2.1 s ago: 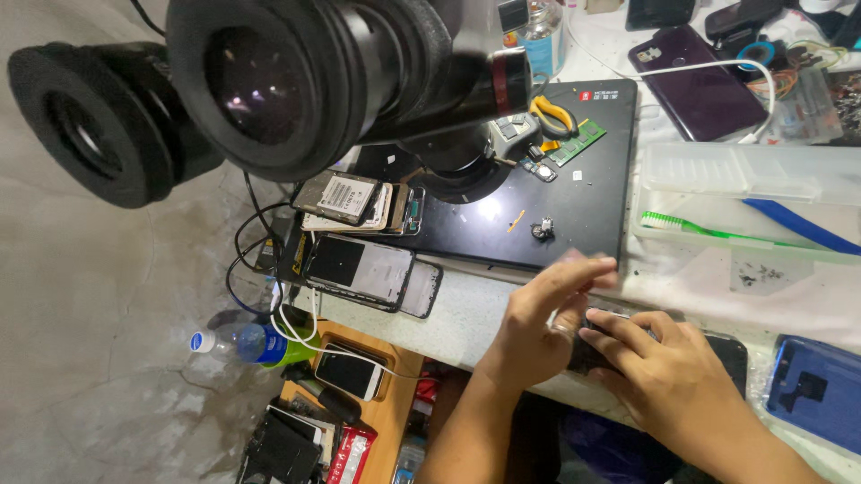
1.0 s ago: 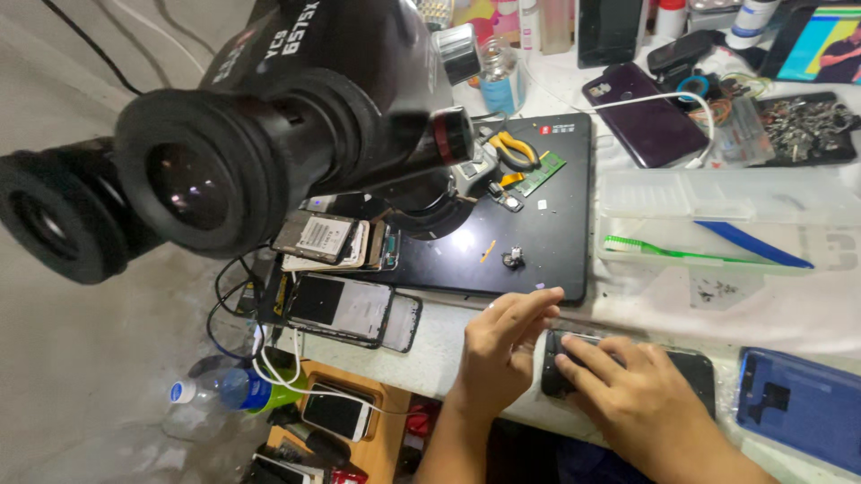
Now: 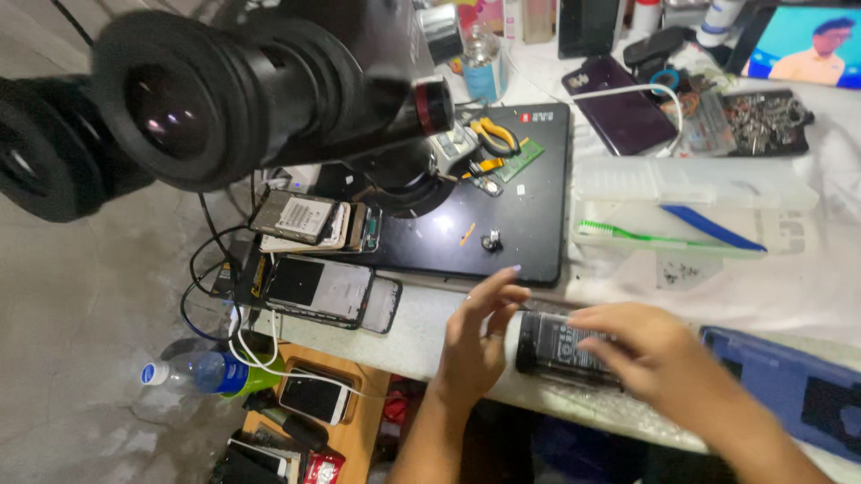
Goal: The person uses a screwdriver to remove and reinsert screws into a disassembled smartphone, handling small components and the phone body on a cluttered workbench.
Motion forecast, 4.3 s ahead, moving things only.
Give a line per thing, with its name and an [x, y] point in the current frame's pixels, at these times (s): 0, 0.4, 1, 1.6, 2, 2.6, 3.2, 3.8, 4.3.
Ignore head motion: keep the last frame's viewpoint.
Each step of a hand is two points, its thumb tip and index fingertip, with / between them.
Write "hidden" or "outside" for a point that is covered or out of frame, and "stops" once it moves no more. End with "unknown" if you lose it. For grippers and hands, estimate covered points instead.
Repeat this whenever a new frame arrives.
gray precision screwdriver with red cap: hidden [473, 292] [471, 297] [473, 297] [474, 299] [499, 342] [514, 346] [515, 349] [491, 351]
tiny phone screw: hidden hidden hidden hidden hidden hidden [586, 336] [578, 338] [548, 339]
left hand: [511, 305]/[510, 270] [468, 295]/[431, 265] [464, 299]/[429, 268] [467, 299]/[434, 268] [469, 300]/[435, 270] [499, 357]/[445, 325] [513, 357]/[470, 319] [517, 360]/[469, 328] [490, 364]/[442, 333]
right hand: [584, 349]/[576, 321] [742, 273]/[739, 258] [726, 279]/[719, 265] [731, 279]/[727, 263] [715, 279]/[722, 273] [618, 322]/[604, 331] [599, 328]/[584, 339] [593, 334]/[581, 341] [595, 331]/[571, 329]

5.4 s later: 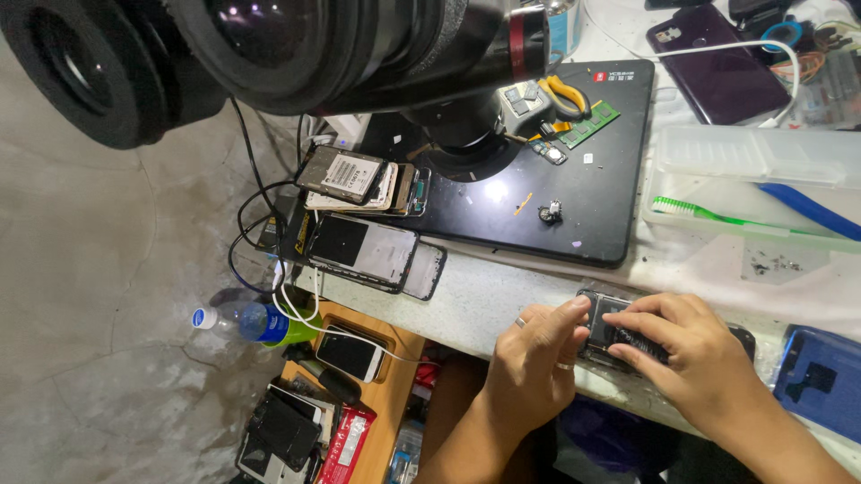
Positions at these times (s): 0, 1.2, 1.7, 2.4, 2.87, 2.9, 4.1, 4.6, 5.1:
left hand: [584, 329]/[580, 297] [577, 336]/[614, 298] [581, 336]/[626, 298] [595, 329]/[627, 289] [616, 314]/[622, 271] [618, 315]/[616, 266] [502, 266]/[479, 240] [508, 269]/[477, 234] [506, 274]/[477, 240]
right hand: [616, 353]/[612, 318] [605, 348]/[606, 323] [607, 348]/[608, 325] [603, 342]/[608, 327] [598, 336]/[607, 325] [597, 335]/[607, 325] [822, 253]/[823, 244] [826, 253]/[827, 239] [808, 266]/[796, 249]

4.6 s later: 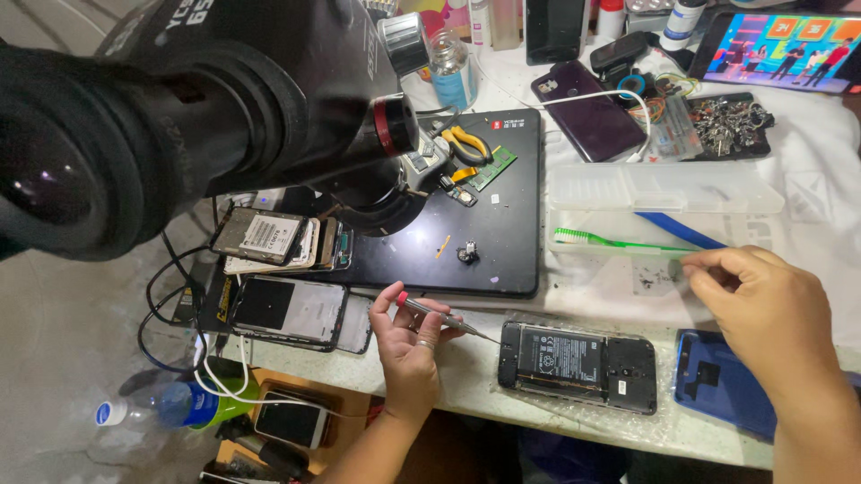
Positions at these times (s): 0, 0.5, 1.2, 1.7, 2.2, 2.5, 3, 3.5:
gray precision screwdriver with red cap: [444, 317] [442, 325] [441, 325] [489, 348] [496, 354] [506, 361] [503, 360] [484, 354]
left hand: [435, 316]/[404, 284] [433, 322]/[403, 291] [430, 321]/[402, 290] [477, 362]/[413, 339] [496, 364]/[442, 351] [505, 369]/[454, 362] [508, 370]/[448, 353] [491, 366]/[425, 350]
right hand: [693, 273]/[693, 261] [683, 285]/[673, 271] [669, 281]/[672, 269] [595, 330]/[582, 327] [583, 335]/[571, 335] [580, 335]/[570, 335] [572, 339]/[562, 338] [574, 337]/[553, 325]

